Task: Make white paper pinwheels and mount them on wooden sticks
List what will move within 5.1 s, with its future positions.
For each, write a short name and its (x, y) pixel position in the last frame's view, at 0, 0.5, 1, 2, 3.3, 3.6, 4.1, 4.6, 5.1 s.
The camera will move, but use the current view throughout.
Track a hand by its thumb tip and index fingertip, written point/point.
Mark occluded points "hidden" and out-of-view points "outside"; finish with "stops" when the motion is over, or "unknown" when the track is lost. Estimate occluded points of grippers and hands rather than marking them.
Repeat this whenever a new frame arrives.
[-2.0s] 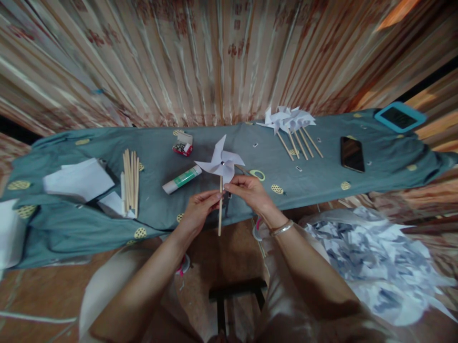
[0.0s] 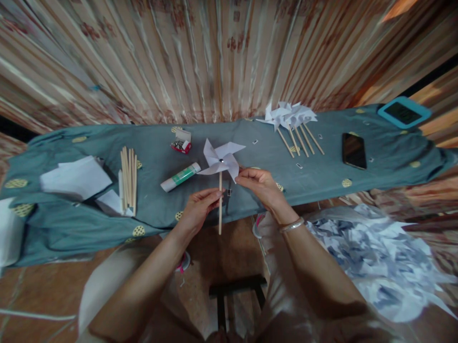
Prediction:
right hand: (232, 181)/(237, 181) (225, 185)/(232, 188) (222, 186)/(227, 191) (233, 172)/(237, 168) (236, 166)/(238, 168) (238, 165)/(242, 170) (232, 175)/(237, 175) (225, 181)/(231, 181) (221, 183)/(228, 186)

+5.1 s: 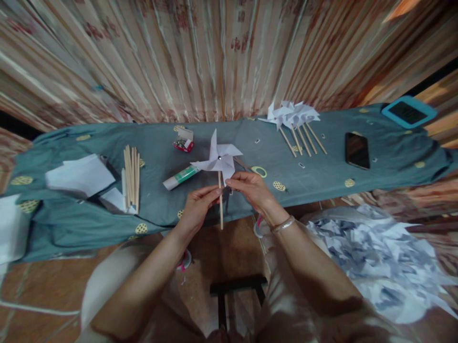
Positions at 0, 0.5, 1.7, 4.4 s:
white paper pinwheel on a wooden stick: (220, 158) (219, 158) (222, 161) (276, 116)
left hand: (226, 190)/(222, 187) (227, 190)/(224, 188) (229, 191)/(226, 188) (225, 183)/(222, 177)
right hand: (223, 182)/(230, 185) (224, 177)/(229, 181) (226, 174)/(229, 178) (282, 140)/(290, 136)

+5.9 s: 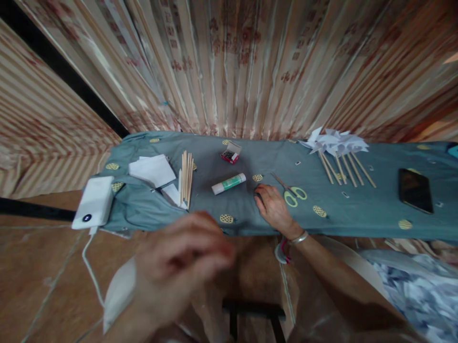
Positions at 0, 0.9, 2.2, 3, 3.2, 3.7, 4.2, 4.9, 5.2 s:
white paper square: hidden (153, 168) hidden (251, 203) (256, 195) (260, 205) (258, 204) (256, 200) (255, 200)
left hand: (209, 214)/(208, 217) (162, 181)/(164, 180) unknown
right hand: (256, 197)/(252, 193) (257, 198)/(251, 193) (256, 197)/(251, 193) (261, 195)/(258, 192) (266, 192)/(266, 192) (274, 215)/(268, 216) (270, 216)/(265, 219) (266, 202)/(267, 205) (265, 202)/(267, 205)

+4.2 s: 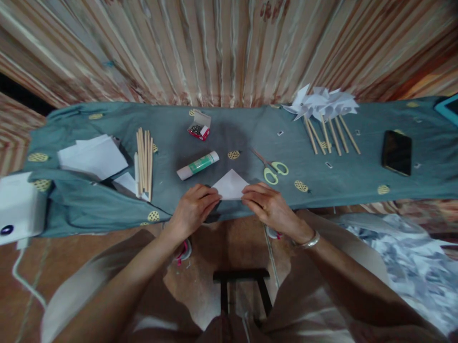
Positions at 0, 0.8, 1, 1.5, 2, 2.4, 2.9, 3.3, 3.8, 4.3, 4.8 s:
white paper square: (231, 188) (230, 183) (230, 183) (231, 183) (231, 183) (232, 182) (232, 183) (232, 184) (232, 184) (234, 178) (232, 192)
left hand: (218, 202)/(221, 199) (228, 214)/(239, 200) (228, 214)/(237, 198) (229, 213)/(237, 196) (230, 212)/(237, 196) (229, 212)/(236, 196) (227, 211)/(236, 197) (209, 211)/(217, 198) (210, 202)/(214, 190) (222, 190)/(232, 182) (218, 184)/(224, 183)
right hand: (244, 201)/(240, 203) (241, 184)/(243, 188) (241, 184)/(243, 187) (241, 183)/(244, 186) (240, 181)/(243, 183) (239, 187)/(240, 177) (252, 189)/(248, 183) (255, 191)/(249, 185) (254, 185)/(248, 179) (244, 195)/(238, 183) (242, 209)/(232, 209)

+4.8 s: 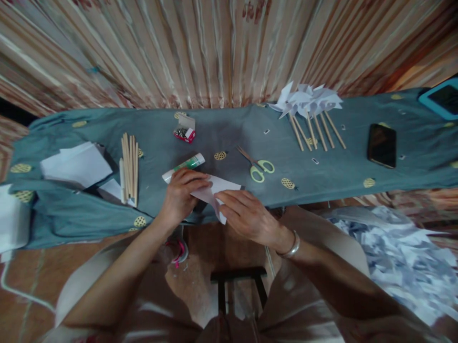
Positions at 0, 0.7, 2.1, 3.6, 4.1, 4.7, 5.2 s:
left hand: (204, 186)/(210, 185) (210, 206)/(215, 203) (219, 218)/(228, 199) (220, 218)/(226, 197) (209, 218)/(214, 199) (194, 216)/(199, 206) (198, 195)/(199, 188)
right hand: (226, 210)/(217, 211) (232, 206)/(223, 204) (232, 186)/(234, 191) (226, 191)/(232, 186) (242, 192)/(240, 189) (244, 193)/(239, 189) (231, 192)/(229, 191)

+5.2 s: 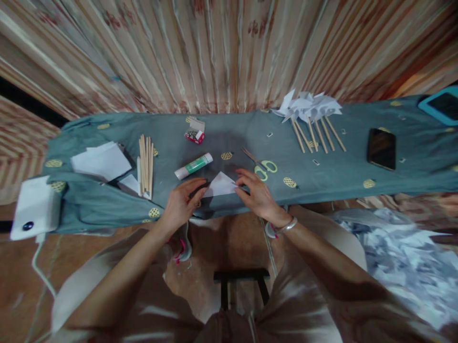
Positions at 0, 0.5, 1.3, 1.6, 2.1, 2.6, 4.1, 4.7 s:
white paper square: (221, 186) (218, 167) (231, 159) (231, 158) (214, 144) (202, 136) (200, 141) (200, 141)
scissors with light green handles: (259, 165) (259, 165) (259, 165) (259, 165) (257, 165) (247, 159) (226, 185) (227, 184)
left hand: (207, 188)/(207, 184) (216, 169)/(217, 180) (225, 164)/(221, 166) (224, 159)/(221, 164) (204, 147)/(203, 154) (195, 141)/(192, 146) stops
right hand: (237, 188)/(234, 187) (242, 169)/(235, 170) (235, 168)/(233, 171) (240, 160)/(235, 169) (261, 169)/(264, 162) (248, 165)/(247, 159) (219, 190)/(214, 188) (218, 189)/(214, 189)

